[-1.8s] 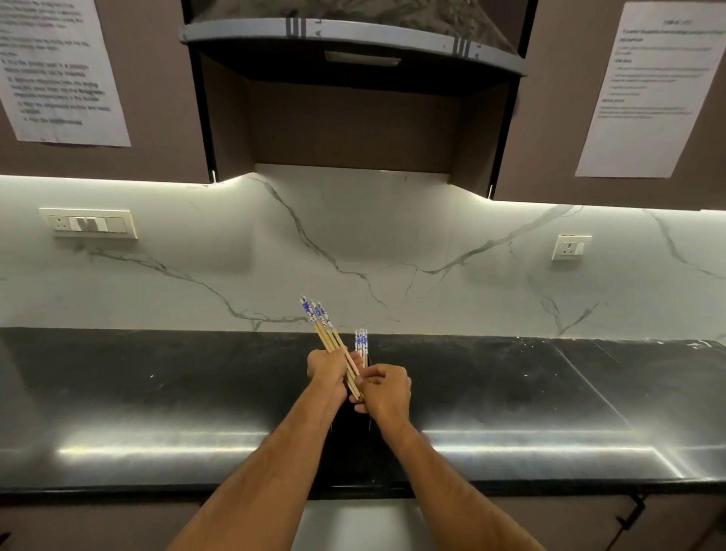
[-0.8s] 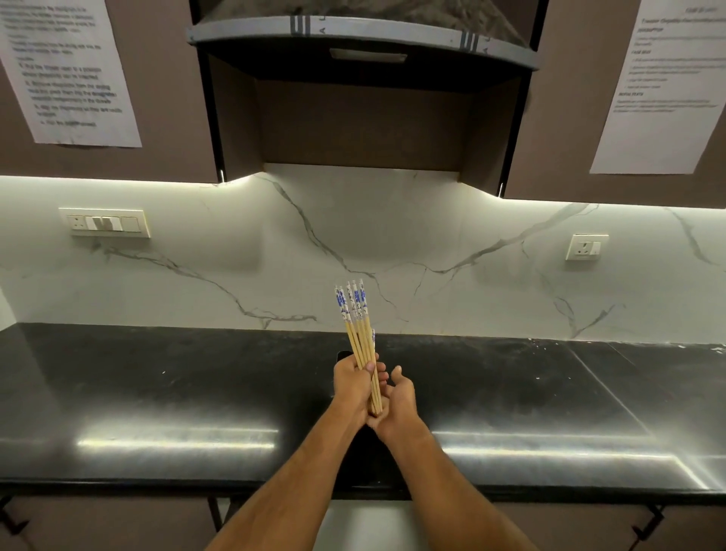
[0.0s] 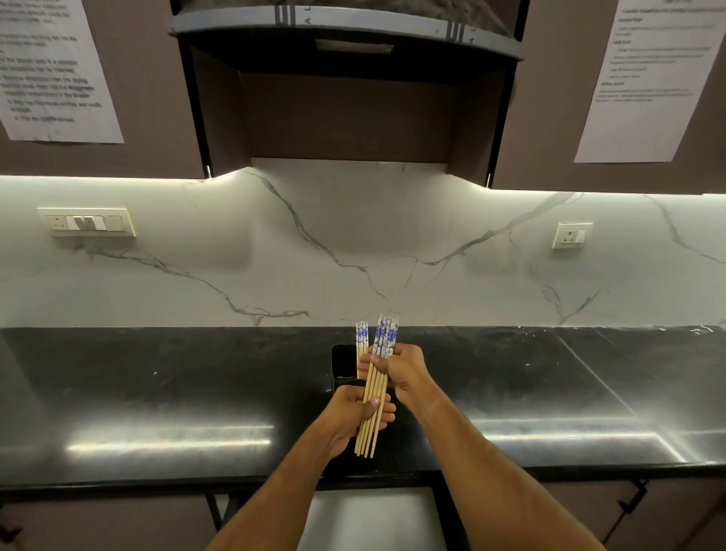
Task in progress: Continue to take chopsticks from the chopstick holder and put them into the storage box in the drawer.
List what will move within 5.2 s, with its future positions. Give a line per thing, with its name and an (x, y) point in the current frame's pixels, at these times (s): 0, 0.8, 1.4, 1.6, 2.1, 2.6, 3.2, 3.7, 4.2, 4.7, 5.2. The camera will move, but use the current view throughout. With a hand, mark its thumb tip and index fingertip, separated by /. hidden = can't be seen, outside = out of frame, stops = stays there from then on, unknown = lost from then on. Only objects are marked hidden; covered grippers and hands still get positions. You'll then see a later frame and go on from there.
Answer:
bundle of wooden chopsticks with blue-white tops: (375, 386) (380, 399) (388, 402) (391, 404) (374, 425) (341, 490) outside outside outside outside outside
left hand: (377, 400)/(388, 399) (382, 412)/(391, 413) (390, 415)/(397, 416) (393, 419)/(400, 419) (369, 438)/(371, 439) (320, 495)/(325, 489) outside outside outside outside outside
right hand: (373, 358)/(370, 351) (379, 363)/(388, 324) (388, 366)/(396, 331) (389, 368)/(397, 333) (389, 391)/(411, 344) (367, 489)/(359, 481) outside outside outside outside outside

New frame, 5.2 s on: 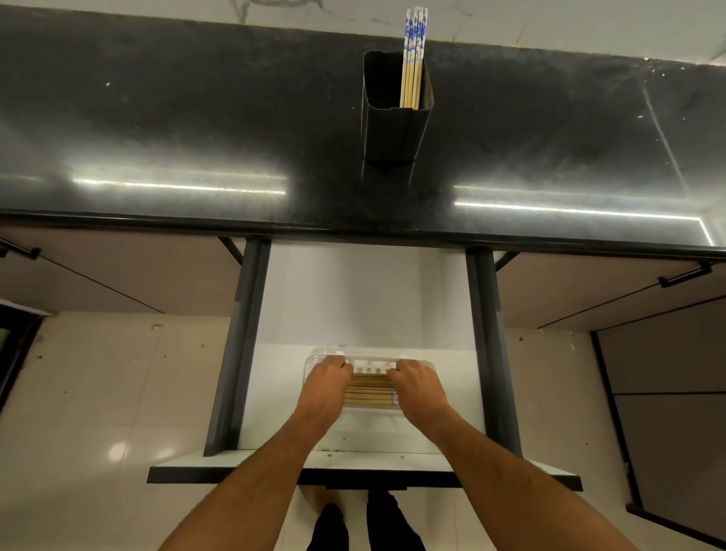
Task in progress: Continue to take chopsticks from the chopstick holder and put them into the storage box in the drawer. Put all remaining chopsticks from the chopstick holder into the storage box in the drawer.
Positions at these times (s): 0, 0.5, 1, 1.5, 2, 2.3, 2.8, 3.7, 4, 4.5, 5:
bundle of wooden chopsticks with blue-white tops: (411, 85) (411, 85) (411, 85) (411, 85) (411, 85) (411, 85) (411, 85) (411, 85) (411, 85) (409, 74) (402, 71)
left hand: (346, 382)/(352, 365) (310, 342)/(309, 330) (297, 367)/(308, 382) (370, 403)/(362, 373) (368, 400)/(351, 372) (369, 396)/(353, 365) (368, 340)/(354, 299) (427, 49)/(414, 15) (418, 45)/(416, 31) (416, 48)/(411, 43) (404, 37)/(409, 35)
right hand: (394, 391)/(390, 372) (453, 342)/(443, 354) (443, 358)/(428, 377) (366, 412)/(380, 373) (373, 416)/(383, 372) (373, 413)/(384, 367) (387, 344)/(406, 301) (428, 58)/(440, 21) (416, 49)/(418, 35) (412, 44)/(410, 46) (408, 36)/(400, 51)

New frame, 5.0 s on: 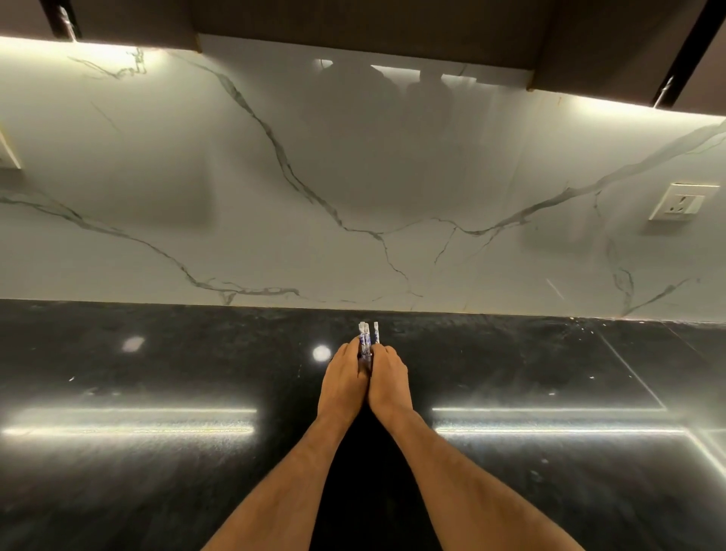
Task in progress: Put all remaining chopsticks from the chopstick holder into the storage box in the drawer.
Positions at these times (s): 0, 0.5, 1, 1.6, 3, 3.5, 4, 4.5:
bundle of wooden chopsticks with blue-white tops: (368, 366) (369, 368) (371, 365) (386, 346) outside outside outside outside
left hand: (367, 351)/(371, 346) (358, 352)/(365, 348) (353, 353)/(354, 344) (347, 348)/(363, 349) outside outside outside outside
right hand: (371, 351)/(364, 359) (366, 353)/(362, 359) (369, 362)/(367, 358) (388, 324)/(387, 313) outside/(497, 428) outside/(517, 476) outside outside

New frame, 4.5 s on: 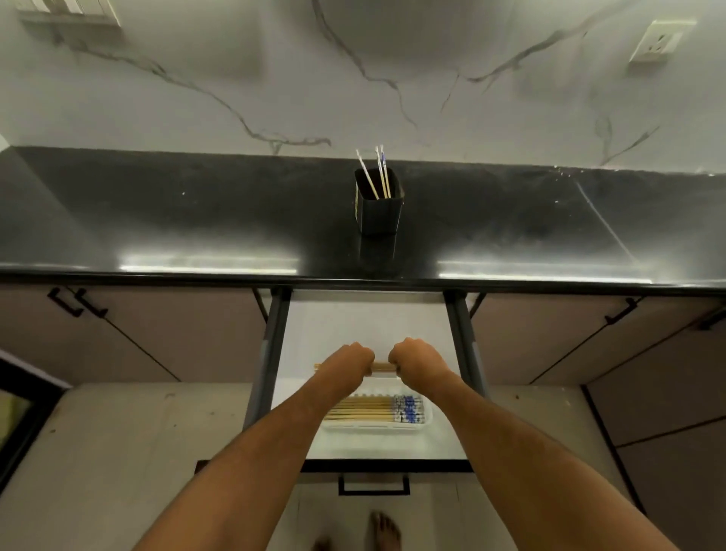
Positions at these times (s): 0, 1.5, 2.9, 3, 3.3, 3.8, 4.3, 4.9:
bundle of wooden chopsticks with blue-white tops: (375, 367) (375, 396) hidden hidden hidden hidden hidden hidden
left hand: (356, 366)/(362, 370) (347, 407)/(355, 388) (314, 378)/(325, 389) (315, 378)/(325, 389) (318, 372)/(325, 383) (351, 288)/(339, 271) (373, 186)/(362, 158) (378, 146)/(367, 129)
right hand: (404, 364)/(398, 369) (397, 410)/(396, 396) (425, 376)/(418, 391) (425, 376)/(418, 391) (422, 365)/(420, 380) (411, 295)/(427, 271) (417, 202)/(439, 170) (394, 149)/(411, 125)

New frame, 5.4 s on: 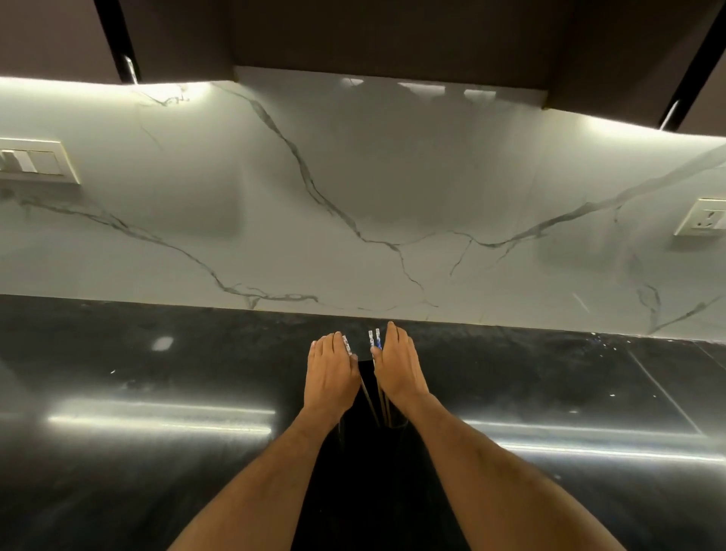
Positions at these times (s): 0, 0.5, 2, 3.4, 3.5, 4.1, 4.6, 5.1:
few wooden chopsticks with blue-white tops: (379, 392) (370, 386) (425, 367) outside outside outside outside outside
left hand: (347, 354)/(346, 343) (359, 349)/(364, 345) (437, 347)/(443, 355) outside outside outside outside outside
right hand: (376, 347)/(392, 323) (365, 349)/(371, 327) (439, 295)/(448, 260) outside outside outside outside outside

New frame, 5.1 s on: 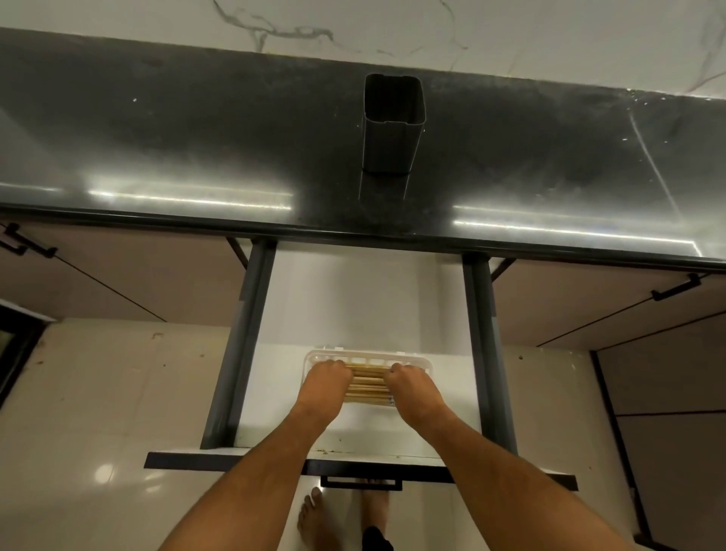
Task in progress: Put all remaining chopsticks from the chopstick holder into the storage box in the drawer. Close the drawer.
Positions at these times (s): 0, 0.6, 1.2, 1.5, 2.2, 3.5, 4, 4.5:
white plastic storage box: (368, 378) (368, 378) (370, 380) (371, 380) (365, 382) (369, 394) stops
left hand: (340, 387)/(344, 377) (341, 384)/(351, 366) (336, 357)/(336, 344) (304, 354)/(310, 358) (304, 360)/(315, 367) (365, 478)/(354, 437) outside/(344, 508) (353, 532)/(356, 499)
right hand: (397, 385)/(390, 376) (397, 389)/(392, 373) (404, 365)/(407, 359) (442, 352)/(428, 364) (430, 362)/(424, 374) (400, 469)/(418, 424) outside/(410, 504) (377, 533)/(376, 505)

